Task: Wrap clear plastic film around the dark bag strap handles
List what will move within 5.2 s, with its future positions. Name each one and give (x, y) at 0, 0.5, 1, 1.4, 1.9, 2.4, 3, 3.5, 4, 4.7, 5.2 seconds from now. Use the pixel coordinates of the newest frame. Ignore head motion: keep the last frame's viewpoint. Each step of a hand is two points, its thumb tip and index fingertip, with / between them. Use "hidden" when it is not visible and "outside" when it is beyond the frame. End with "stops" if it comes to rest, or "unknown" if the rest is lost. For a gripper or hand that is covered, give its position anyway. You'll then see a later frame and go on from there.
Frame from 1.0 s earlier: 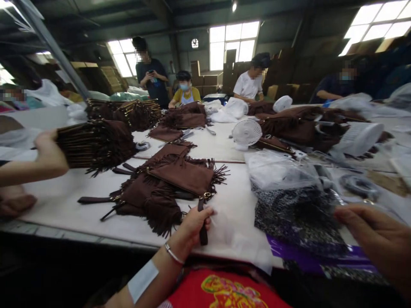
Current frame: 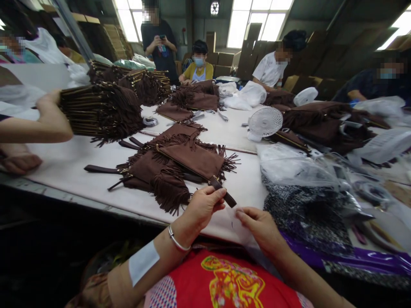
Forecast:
large clear plastic film sheet: (247, 235) (246, 235) (248, 236) (253, 243) (245, 224) (244, 222) (244, 226) (242, 224) (239, 223) (228, 222) (224, 225)
left hand: (227, 190)/(224, 194) (230, 194)/(229, 198) (236, 205)/(235, 208) (219, 181)/(222, 184) (227, 188)/(226, 191) (224, 187)/(224, 188) (218, 186)/(218, 189) (216, 188)/(218, 187) (213, 188)/(216, 190) (213, 179)/(212, 181) (221, 194)/(218, 198)
right hand: (237, 212)/(235, 217) (240, 214)/(237, 216) (237, 215)/(234, 215) (240, 219)/(240, 227) (227, 194)/(230, 201) (229, 193)/(230, 202) (222, 190)/(224, 197) (219, 189)/(220, 193) (218, 180)/(219, 187) (214, 176)/(216, 182) unknown

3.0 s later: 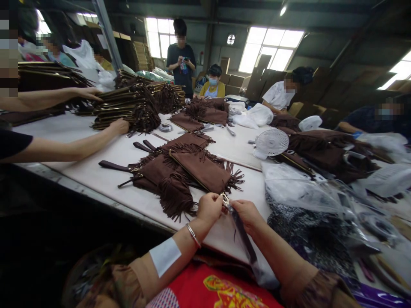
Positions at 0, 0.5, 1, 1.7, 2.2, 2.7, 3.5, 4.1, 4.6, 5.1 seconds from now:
large clear plastic film sheet: (247, 241) (245, 239) (241, 237) (230, 236) (227, 238) (212, 233) (221, 228) (204, 245) (212, 211) (199, 248)
left hand: (225, 196)/(224, 200) (222, 198)/(224, 197) (219, 198)/(222, 200) (220, 189)/(218, 191) (227, 205)/(224, 208) (223, 207)/(223, 211) unknown
right hand: (228, 201)/(229, 208) (225, 200)/(226, 204) (225, 191)/(225, 198) (221, 186)/(223, 193) unknown

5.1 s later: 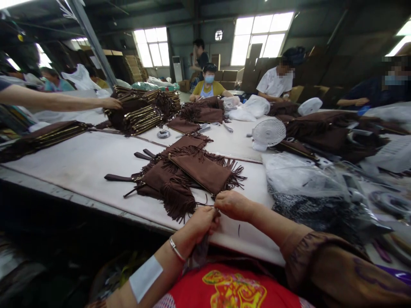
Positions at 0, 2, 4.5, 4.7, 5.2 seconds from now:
large clear plastic film sheet: (202, 246) (219, 202) (214, 212) (211, 224) (211, 230)
right hand: (218, 209)/(220, 211) (296, 239)/(298, 244) (215, 205)/(216, 209) (216, 199)/(218, 207) (226, 196)/(223, 193)

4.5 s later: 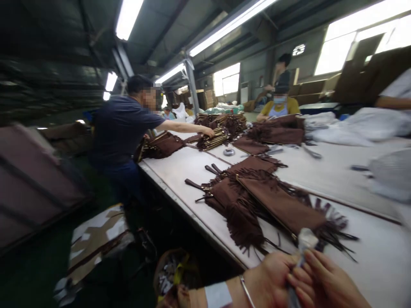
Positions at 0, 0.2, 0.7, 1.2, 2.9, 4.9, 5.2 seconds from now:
brown fringed pouch with wrist strap: (279, 208) (279, 201) (282, 202) (280, 201) (288, 208) (286, 209) (274, 204)
large clear plastic film sheet: (300, 261) (298, 276) (295, 285) (298, 291) hidden hidden hidden
left hand: (308, 266)/(303, 266) (309, 265)/(306, 267) (305, 259)/(304, 280) (302, 262)/(306, 281) (310, 247)/(307, 254) (305, 244)/(301, 252) (264, 212)/(278, 217)
right hand: (300, 252)/(299, 258) (306, 245)/(306, 257) (318, 246)/(311, 240) (326, 245)/(323, 248) (311, 266)/(316, 281) unknown

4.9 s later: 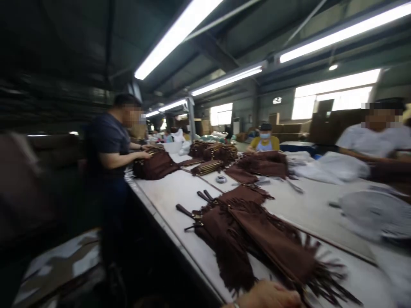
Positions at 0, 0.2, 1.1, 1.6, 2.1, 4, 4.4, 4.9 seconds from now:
brown fringed pouch with wrist strap: (273, 244) (261, 238) (274, 245) (271, 236) (271, 237) (268, 237) (268, 234) (271, 237)
small clear plastic film piece: hidden hidden hidden (328, 296) outside outside outside (291, 293)
left hand: (291, 284)/(289, 294) (253, 246)/(266, 253) (298, 289)/(292, 302) (296, 286)/(302, 294) (307, 298)/(305, 303) (293, 285)/(294, 288) (287, 284)/(290, 283) (286, 271)/(280, 260)

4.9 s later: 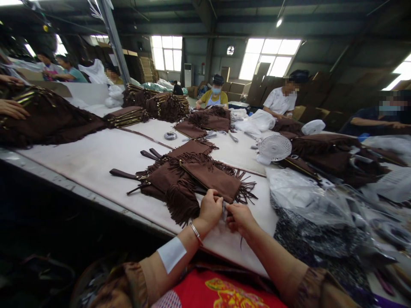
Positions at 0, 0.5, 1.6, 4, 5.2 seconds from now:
left hand: (222, 200)/(219, 194) (230, 201)/(228, 210) (225, 209)/(225, 215) (229, 208)/(229, 217) (218, 216)/(220, 219)

